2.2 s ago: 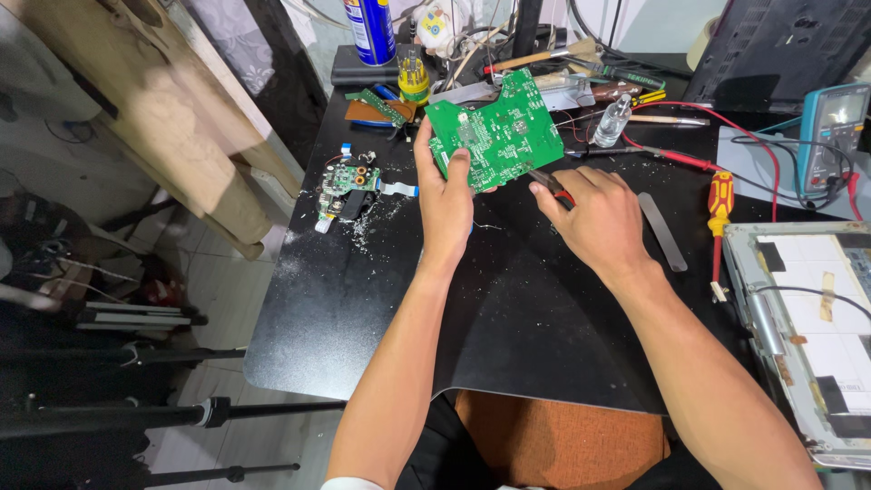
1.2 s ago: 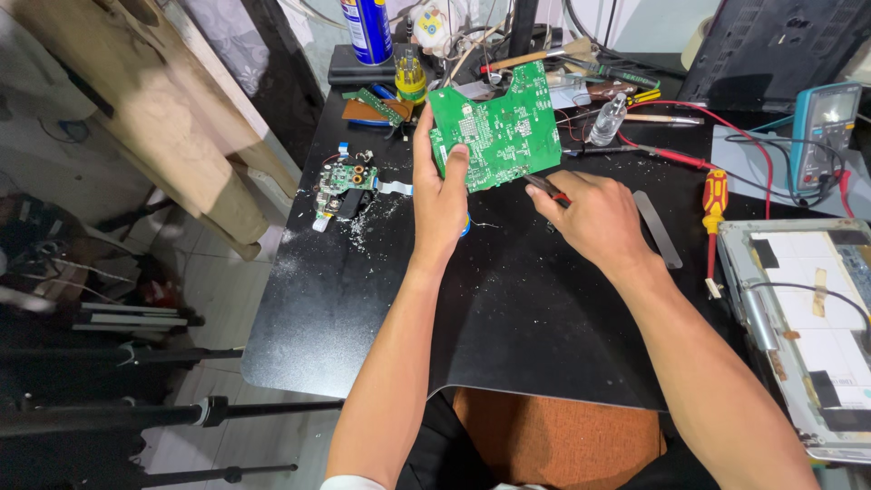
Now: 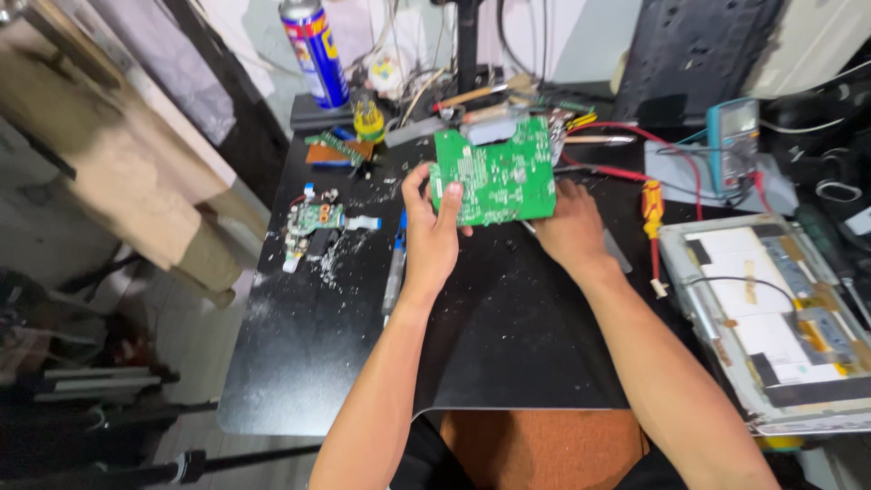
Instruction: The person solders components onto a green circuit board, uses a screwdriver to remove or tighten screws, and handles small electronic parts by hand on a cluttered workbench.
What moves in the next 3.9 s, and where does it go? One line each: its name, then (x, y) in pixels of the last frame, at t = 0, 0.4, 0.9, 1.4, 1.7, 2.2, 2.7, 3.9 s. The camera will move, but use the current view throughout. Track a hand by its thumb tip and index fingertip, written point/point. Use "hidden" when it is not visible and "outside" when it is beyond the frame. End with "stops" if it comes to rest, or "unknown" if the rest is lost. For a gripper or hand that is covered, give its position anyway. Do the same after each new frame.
large green circuit board: (494, 174) (651, 159) outside outside outside (615, 172) (509, 201) (516, 204)
red-handled long-nose pliers: (535, 230) (582, 245) stops
blue-handled soldering iron: hidden hidden hidden hidden outside outside (606, 182) (591, 202)
left hand: (454, 184)/(437, 164) (604, 160)/(590, 119) outside outside outside (562, 167)/(560, 135) (468, 200)/(458, 163) (482, 195)/(470, 154)
right hand: (529, 207)/(537, 194) (729, 170)/(735, 153) outside outside outside outside (656, 160)/(627, 168) (620, 181)/(615, 176)

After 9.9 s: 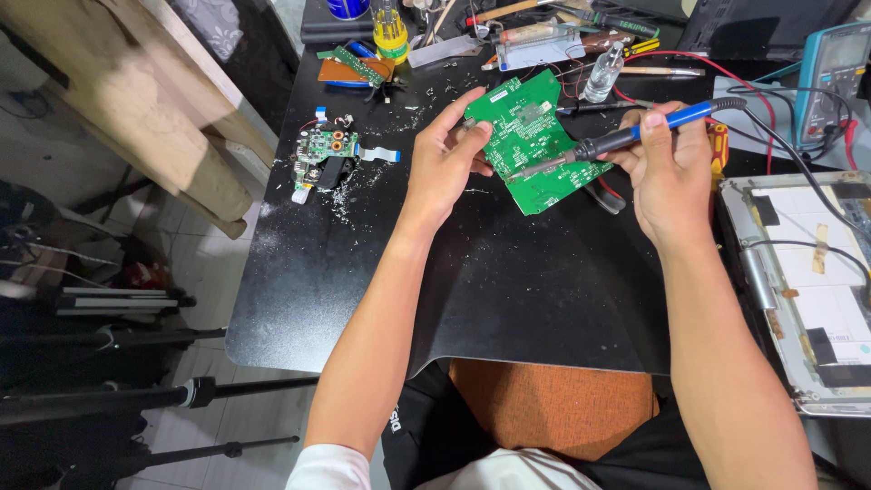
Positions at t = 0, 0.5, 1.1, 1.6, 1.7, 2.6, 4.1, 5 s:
large green circuit board: (531, 142) (529, 141) (529, 138) (529, 139) (529, 139) (525, 138) (534, 113) (529, 103)
blue-handled soldering iron: (618, 139) (623, 138) (621, 139) (622, 138) (622, 138) (622, 138) (666, 124) (634, 121)
left hand: (488, 126)/(485, 89) (488, 125)/(483, 88) (488, 123)/(483, 84) (489, 123)/(483, 85) (488, 124)/(483, 87) (487, 124)/(480, 89) (475, 121)/(482, 129) (471, 126)/(483, 125)
right hand: (655, 115)/(654, 113) (660, 116)/(663, 113) (658, 115)/(657, 116) (656, 115)/(656, 116) (658, 115)/(657, 115) (655, 115)/(657, 118) (733, 111)/(715, 118) (687, 111)/(685, 119)

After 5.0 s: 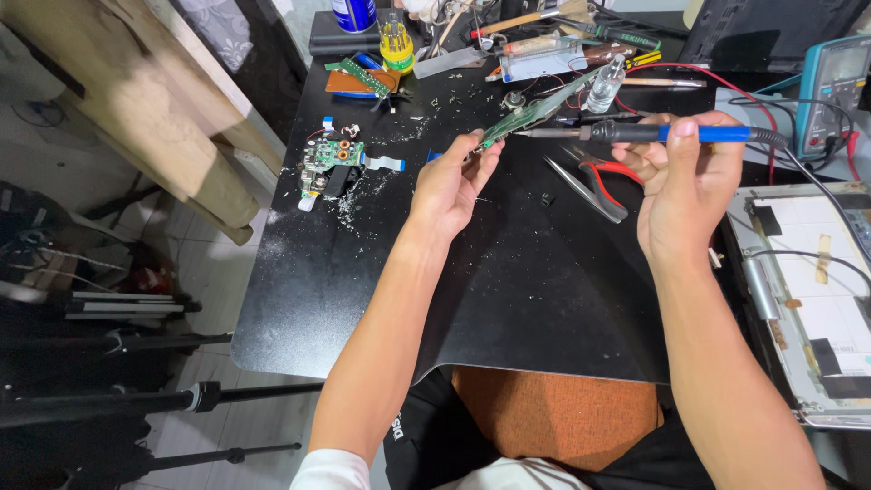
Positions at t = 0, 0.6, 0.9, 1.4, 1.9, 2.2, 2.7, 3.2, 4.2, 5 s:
large green circuit board: (532, 113) (532, 113) (519, 100) (487, 84) (482, 92) (498, 85) (520, 85) (521, 85) (514, 86) (507, 87)
blue-handled soldering iron: (636, 132) (636, 138) (657, 137) (655, 135) (678, 128) (675, 130) (655, 133) (646, 137) (641, 138) (639, 136)
left hand: (475, 135)/(486, 135) (473, 134)/(484, 135) (462, 127)/(471, 130) (442, 118)/(436, 117) (444, 120)/(421, 115) (461, 117)/(431, 98) (475, 117)/(445, 95) (479, 120)/(446, 94) (481, 121)/(448, 97) (482, 121)/(445, 106)
right hand: (687, 123)/(686, 130) (683, 120)/(686, 127) (719, 112)/(710, 123) (688, 117)/(700, 120) (737, 104)/(727, 108) (735, 106)/(728, 107) (717, 109)/(709, 118) (696, 117)/(696, 126) (687, 117)/(690, 124) (681, 121)/(692, 122)

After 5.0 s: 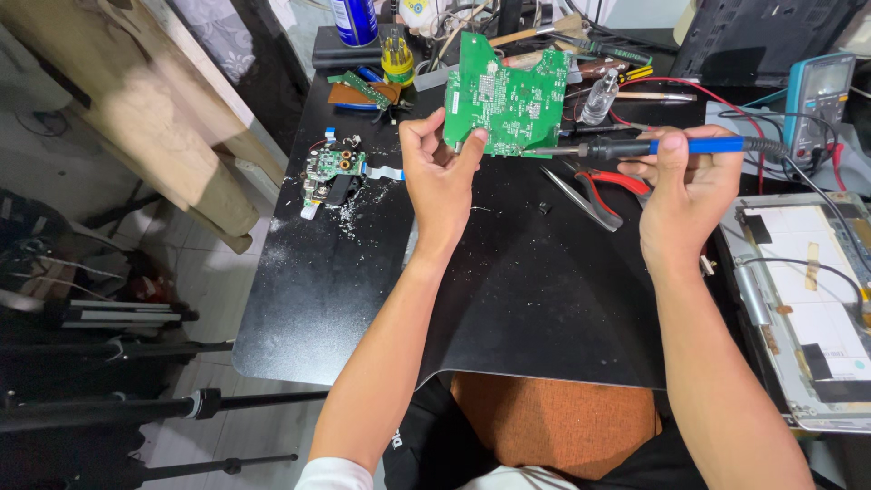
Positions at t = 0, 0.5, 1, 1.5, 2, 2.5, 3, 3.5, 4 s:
large green circuit board: (506, 101) (499, 103) (490, 96) (496, 91) (485, 131) (499, 164) (513, 177) stops
blue-handled soldering iron: (633, 148) (619, 151) (657, 146) (697, 130) (700, 126) (692, 129) stops
small black component: (544, 208) (544, 208) (544, 208) (544, 208) (544, 208) (544, 208) (544, 208) (558, 201) (573, 192)
left hand: (482, 133)/(447, 118) (477, 132)/(446, 121) (469, 130)/(432, 118) (467, 129)/(429, 102) (469, 147)/(442, 110) (482, 171)/(461, 141) (489, 190)/(472, 162) (536, 223)/(553, 210) (566, 205)/(575, 186)
right hand: (673, 135)/(684, 135) (652, 141)/(666, 138) (717, 133)/(711, 136) (765, 126)/(725, 138) (764, 131)/(720, 140) (757, 132)/(715, 143) stops

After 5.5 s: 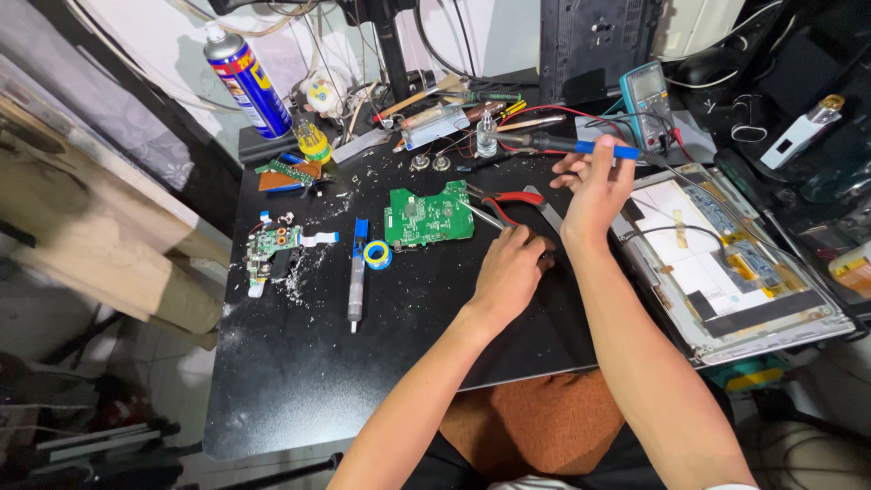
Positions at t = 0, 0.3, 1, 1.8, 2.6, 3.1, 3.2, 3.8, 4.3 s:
large green circuit board: (429, 218) (429, 218) (436, 221) (414, 215) (443, 207) (455, 203) (460, 202) (462, 203) (471, 203)
blue-handled soldering iron: (565, 143) (565, 140) (516, 141) (518, 140) (508, 136) (517, 131) (519, 129) (517, 131) (525, 129)
left hand: (544, 265)/(550, 249) (510, 240)/(508, 226) (412, 208)/(401, 190) (391, 201)/(380, 182) (414, 224)/(407, 217) (419, 225)/(408, 209) (430, 237)/(415, 205) (423, 212)/(398, 187) (439, 220)/(429, 206)
right hand: (606, 139)/(596, 140) (607, 136)/(595, 139) (550, 134)/(534, 138) (555, 132)/(537, 137) (521, 152)/(523, 132) (525, 154)/(532, 134) (525, 152)/(533, 132) (527, 154)/(534, 137) (535, 153)/(542, 133)

